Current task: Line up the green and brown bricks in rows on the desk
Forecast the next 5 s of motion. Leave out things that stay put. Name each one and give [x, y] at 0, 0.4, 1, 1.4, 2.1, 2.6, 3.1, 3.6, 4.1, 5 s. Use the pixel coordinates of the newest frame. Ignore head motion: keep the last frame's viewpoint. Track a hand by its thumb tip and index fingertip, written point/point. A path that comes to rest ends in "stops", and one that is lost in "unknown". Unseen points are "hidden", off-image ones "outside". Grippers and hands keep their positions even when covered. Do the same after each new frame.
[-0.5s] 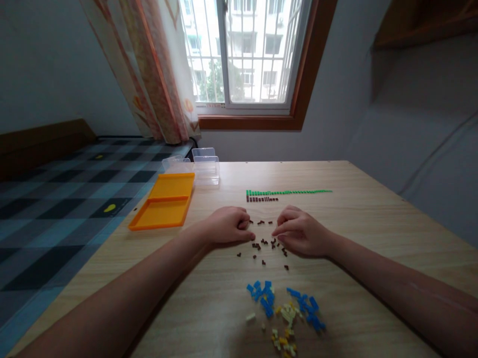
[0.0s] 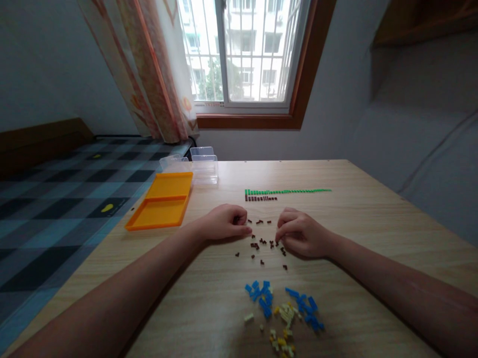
left hand: [250, 232]/[237, 229] [248, 235]/[245, 233] [248, 236]/[249, 235] [247, 239]/[254, 238] [250, 240]/[261, 238] [248, 240]/[261, 247] [256, 241]/[269, 244] [251, 232]/[257, 233] [258, 225]/[260, 227] [245, 206]/[246, 207]
right hand: [287, 239]/[277, 247] [287, 240]/[280, 249] [291, 240]/[282, 247] [294, 247]/[284, 254] [288, 240]/[271, 243] [293, 239]/[274, 244] [292, 236]/[279, 242] [281, 230]/[274, 228] [280, 229]/[272, 228] [271, 238]/[262, 235]

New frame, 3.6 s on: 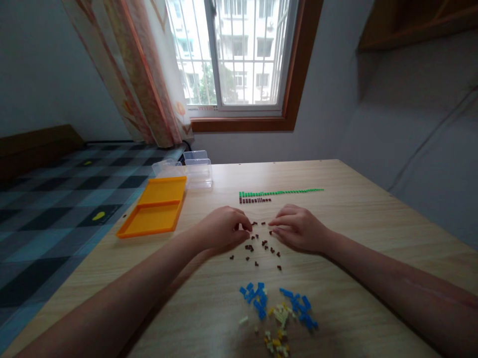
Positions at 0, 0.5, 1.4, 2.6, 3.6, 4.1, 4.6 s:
left hand: [246, 235]/[251, 236] [253, 227]/[254, 229] [239, 209]/[241, 210] stops
right hand: [275, 231]/[268, 230] [274, 231]/[266, 230] [266, 240]/[256, 238] [272, 240]/[264, 236] [282, 240]/[277, 245] [280, 243]/[270, 247] [284, 263]/[284, 267]

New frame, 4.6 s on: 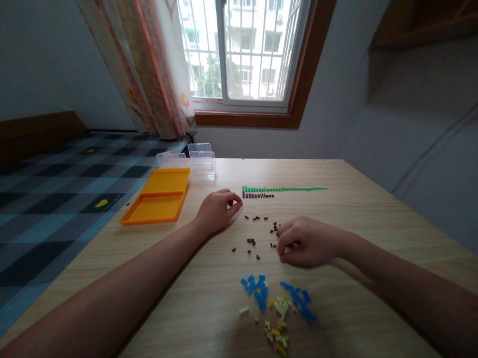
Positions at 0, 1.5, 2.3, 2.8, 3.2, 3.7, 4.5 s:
left hand: [240, 204]/[241, 206] [262, 225]/[242, 234] [235, 250]/[231, 233] [244, 259]/[233, 241] [253, 261]/[241, 245] [286, 245]/[274, 238] [249, 243]/[254, 241]
right hand: [285, 257]/[284, 262] [273, 239]/[265, 238] [258, 261]/[245, 252] [266, 263]/[259, 261] [291, 262]/[286, 261] [293, 230]/[287, 228] [288, 269]/[269, 249]

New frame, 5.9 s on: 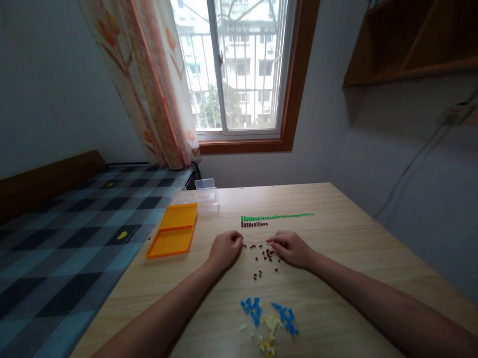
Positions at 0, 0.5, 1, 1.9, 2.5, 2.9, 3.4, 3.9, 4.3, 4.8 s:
small brown brick: [260, 246] [260, 246] [264, 240] [274, 226] [270, 224] stops
right hand: [273, 246]/[267, 245] [262, 248]/[260, 248] [269, 240]/[266, 243] [278, 227]/[277, 231] [274, 225]/[271, 226] [273, 226]/[270, 225] [274, 225]/[270, 226] [274, 225]/[270, 226] [270, 229]/[265, 231] [257, 246]/[254, 249]

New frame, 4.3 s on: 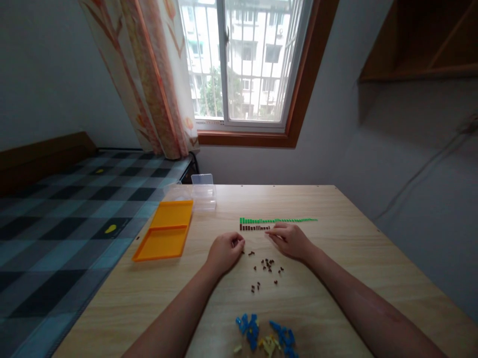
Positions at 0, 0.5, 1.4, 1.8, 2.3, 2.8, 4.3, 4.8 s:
small brown brick: [249, 255] [250, 253] [265, 247] [269, 247] [277, 230] [277, 231] [272, 228] [271, 227]
left hand: [242, 242]/[243, 246] [239, 253]/[245, 254] [243, 246]/[245, 251] stops
right hand: [271, 235]/[265, 236] [256, 253]/[252, 256] [268, 247]/[266, 249] [273, 247]/[271, 251] [283, 232]/[278, 234] [280, 231]/[276, 233] [275, 229]/[270, 230] [264, 242]/[259, 243]

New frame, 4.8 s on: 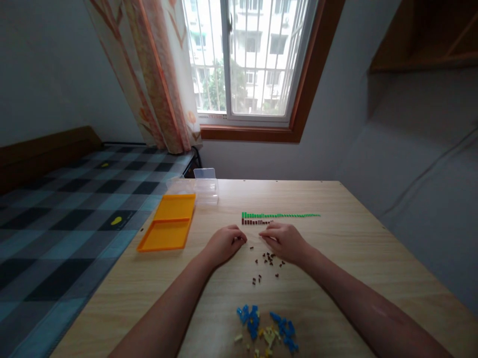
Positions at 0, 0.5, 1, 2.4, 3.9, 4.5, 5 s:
small brown brick: [252, 248] [260, 239] [277, 225] stops
small brown brick: [245, 240] [245, 238] [245, 238] [245, 240] [250, 243] [280, 224] [278, 222]
left hand: [242, 241]/[246, 244] [242, 239]/[246, 243] [241, 239]/[245, 243] [241, 239]/[245, 243] [240, 234]/[243, 235] [240, 233]/[242, 232] [242, 233]/[244, 230]
right hand: [265, 236]/[260, 237] [265, 238]/[263, 242] [283, 226]/[278, 227] [278, 222]/[274, 224] [256, 247]/[251, 246] [285, 224]/[282, 228] [281, 223]/[278, 226]

